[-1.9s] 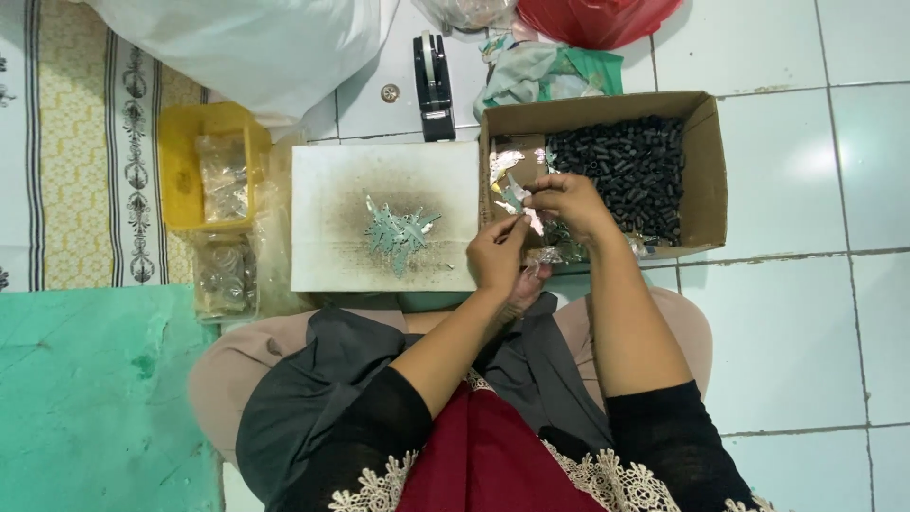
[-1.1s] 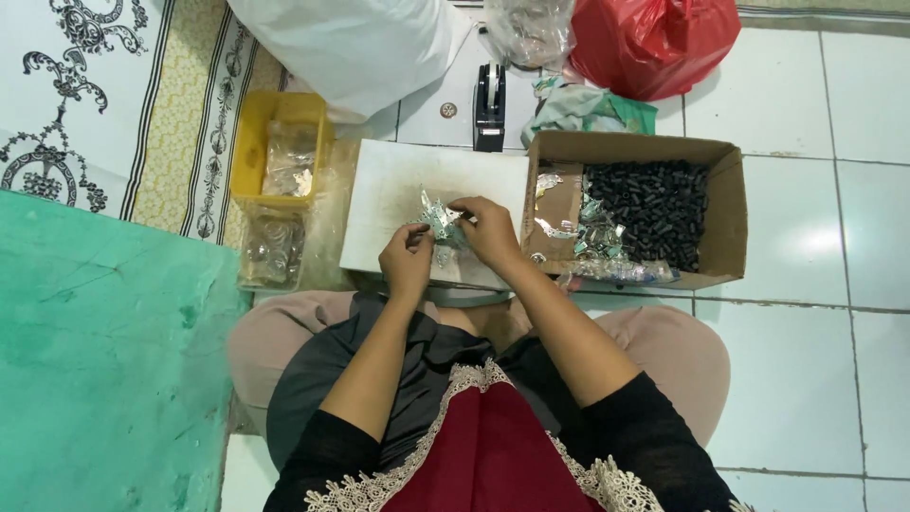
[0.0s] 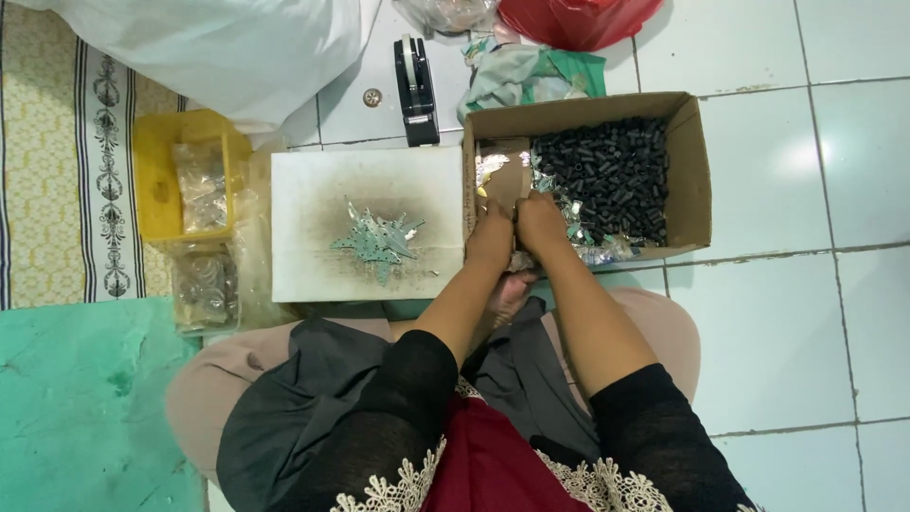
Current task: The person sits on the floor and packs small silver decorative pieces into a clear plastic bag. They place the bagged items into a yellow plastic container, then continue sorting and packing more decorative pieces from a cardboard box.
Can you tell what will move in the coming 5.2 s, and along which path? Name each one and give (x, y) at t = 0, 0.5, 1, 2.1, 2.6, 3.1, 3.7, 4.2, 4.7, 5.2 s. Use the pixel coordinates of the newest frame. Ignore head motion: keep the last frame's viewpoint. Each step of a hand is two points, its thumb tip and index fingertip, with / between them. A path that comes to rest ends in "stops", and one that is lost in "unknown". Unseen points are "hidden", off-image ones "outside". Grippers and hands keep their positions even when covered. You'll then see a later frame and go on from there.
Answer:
silver ornament pieces: (510, 217) (517, 215) (525, 213) (478, 204) (503, 171) (488, 161) (488, 164) (499, 173) (514, 164) (530, 182)
left hand: (504, 221)/(500, 208) (499, 223)/(501, 220) (511, 223)/(515, 218) (459, 251)/(455, 238) (518, 211)/(499, 167) (505, 193)/(481, 153) (498, 190)/(494, 169) (498, 200)/(492, 166) (497, 195)/(492, 163) (511, 200)/(515, 190)
right hand: (523, 215)/(521, 213) (522, 222)/(521, 218) (534, 219)/(533, 206) (470, 205)/(461, 192) (520, 181)/(516, 168) (503, 173)/(497, 154) (511, 160)/(506, 164) (516, 168)/(508, 165) (537, 169)/(534, 158) (542, 189)/(544, 179)

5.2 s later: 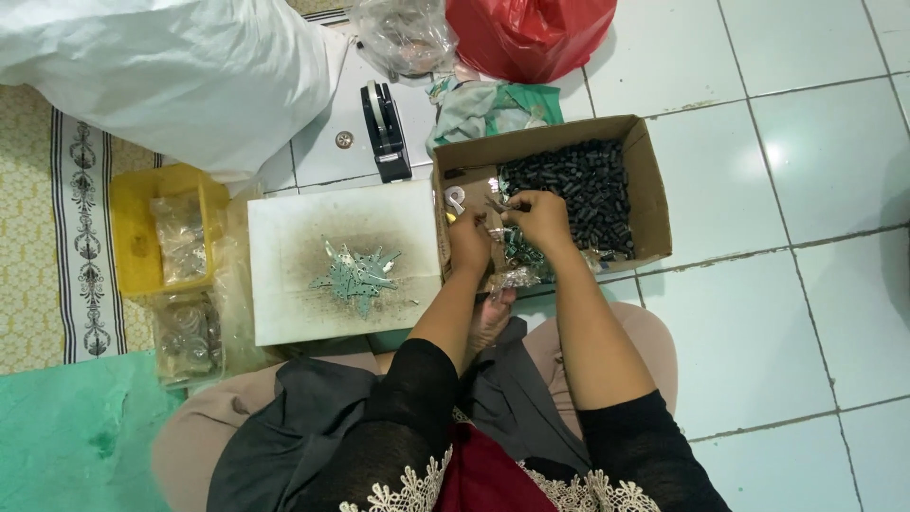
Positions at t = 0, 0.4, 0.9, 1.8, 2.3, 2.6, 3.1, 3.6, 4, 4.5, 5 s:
silver ornament pieces: (496, 206) (492, 201) (394, 263) hidden hidden hidden hidden hidden hidden hidden hidden
bunch of silver filigree ornaments: hidden hidden hidden hidden hidden (473, 212) (492, 213) (495, 203) (479, 212) (480, 211) (485, 201)
left hand: (481, 225)/(484, 215) (470, 202)/(472, 189) (386, 267)/(373, 247) (487, 251)/(492, 239) (476, 227)/(457, 198) (484, 218)/(463, 199) (486, 218)/(485, 206) (499, 215)/(496, 211) (486, 215)/(476, 207) (486, 217)/(478, 203) (489, 203)/(481, 191)
right hand: (507, 212)/(509, 203) (506, 204)/(516, 195) (395, 267)/(403, 249) (531, 213)/(531, 202) (506, 219)/(508, 209) (506, 218)/(512, 204) (504, 210)/(501, 203) (508, 192)/(508, 177) (511, 195)/(509, 174) (519, 188)/(523, 185) (499, 202)/(502, 197)

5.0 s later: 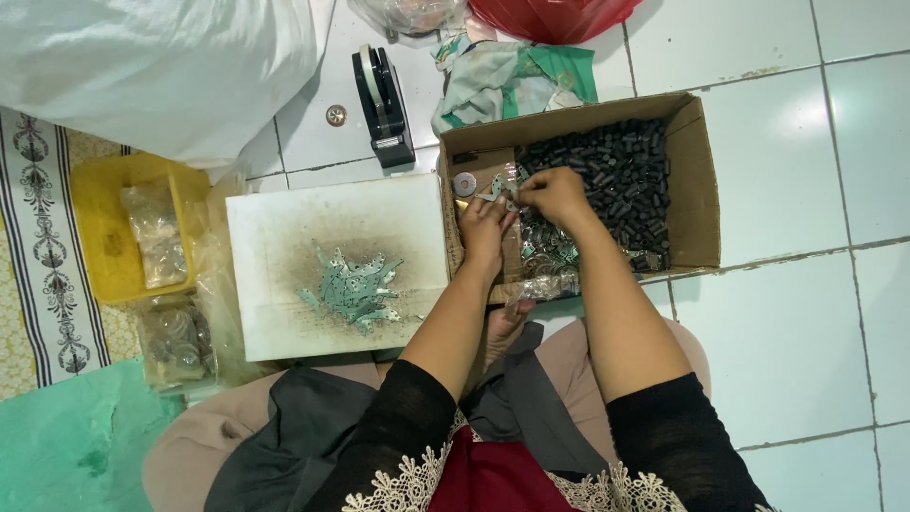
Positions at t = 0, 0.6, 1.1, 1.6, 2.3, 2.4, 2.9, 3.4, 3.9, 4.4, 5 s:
bunch of silver filigree ornaments: (498, 195) (489, 199) (496, 199) (497, 211) (332, 294) (328, 295) (359, 294) hidden hidden hidden hidden
left hand: (503, 198)/(493, 183) (496, 198)/(483, 188) (501, 198)/(491, 188) (504, 227)/(490, 208) (348, 311)/(334, 301) (340, 313)/(308, 295) (370, 297)/(361, 279) (508, 238)/(510, 226) (487, 182)/(488, 171) (490, 173)/(487, 170) (484, 171)/(486, 172)
right hand: (514, 197)/(517, 191) (534, 193)/(524, 168) (547, 184)/(538, 175) (520, 198)/(531, 181) (354, 307)/(357, 290) (355, 308)/(353, 290) (503, 215)/(493, 198) (540, 188)/(534, 178) (529, 195)/(528, 186) (527, 192)/(531, 191) (544, 177)/(549, 171)

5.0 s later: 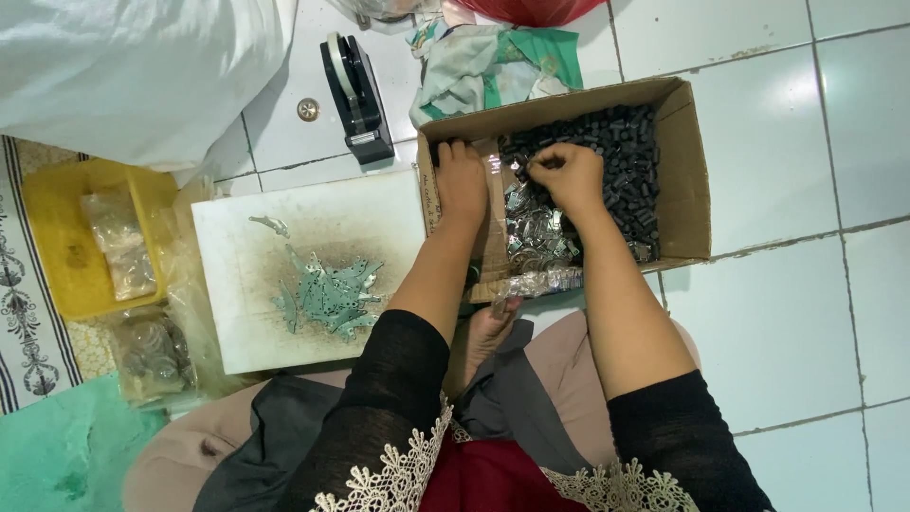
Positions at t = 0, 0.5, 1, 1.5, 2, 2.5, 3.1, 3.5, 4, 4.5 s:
silver filigree ornament: (520, 169) (522, 172) (508, 162) (361, 291) (331, 340) hidden hidden hidden hidden hidden
small clear plastic bag: hidden hidden hidden hidden hidden hidden (134, 342) (164, 334) (145, 383) outside
left hand: (466, 162)/(469, 162) (469, 156)/(471, 162) (490, 162)/(493, 152) (349, 292)/(331, 263) (268, 371)/(252, 346) (159, 399)/(138, 380) (197, 353)/(173, 330) (197, 344)/(184, 338) (138, 375)/(139, 370) (204, 466)/(215, 450)
right hand: (530, 167)/(535, 160) (529, 176)/(533, 164) (523, 152)/(523, 141) (390, 285)/(392, 278) (357, 331)/(349, 317) (289, 375)/(274, 375) (151, 353)/(118, 310) (182, 303)/(179, 289) (197, 319)/(188, 308) (256, 457)/(226, 471)

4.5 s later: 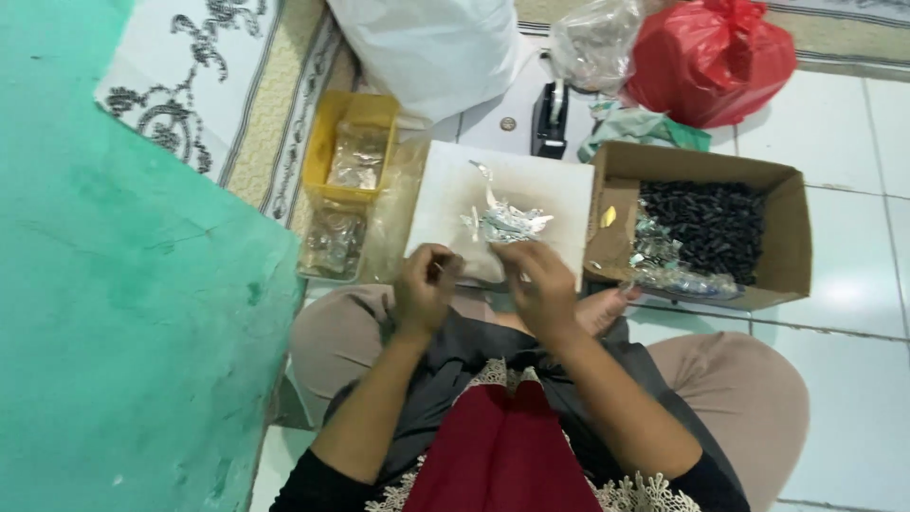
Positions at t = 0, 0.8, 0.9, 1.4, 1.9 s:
small clear plastic bag: (476, 266) (510, 302) (511, 305) (501, 298) (513, 300)
left hand: (462, 254)/(451, 262) (502, 301)/(497, 297) (505, 307)/(500, 301) (473, 300)/(472, 292) (500, 311)/(488, 282)
right hand: (505, 257)/(493, 251) (501, 314)/(515, 280) (507, 308)/(514, 289) (521, 313)/(504, 285) (514, 322)/(514, 273)

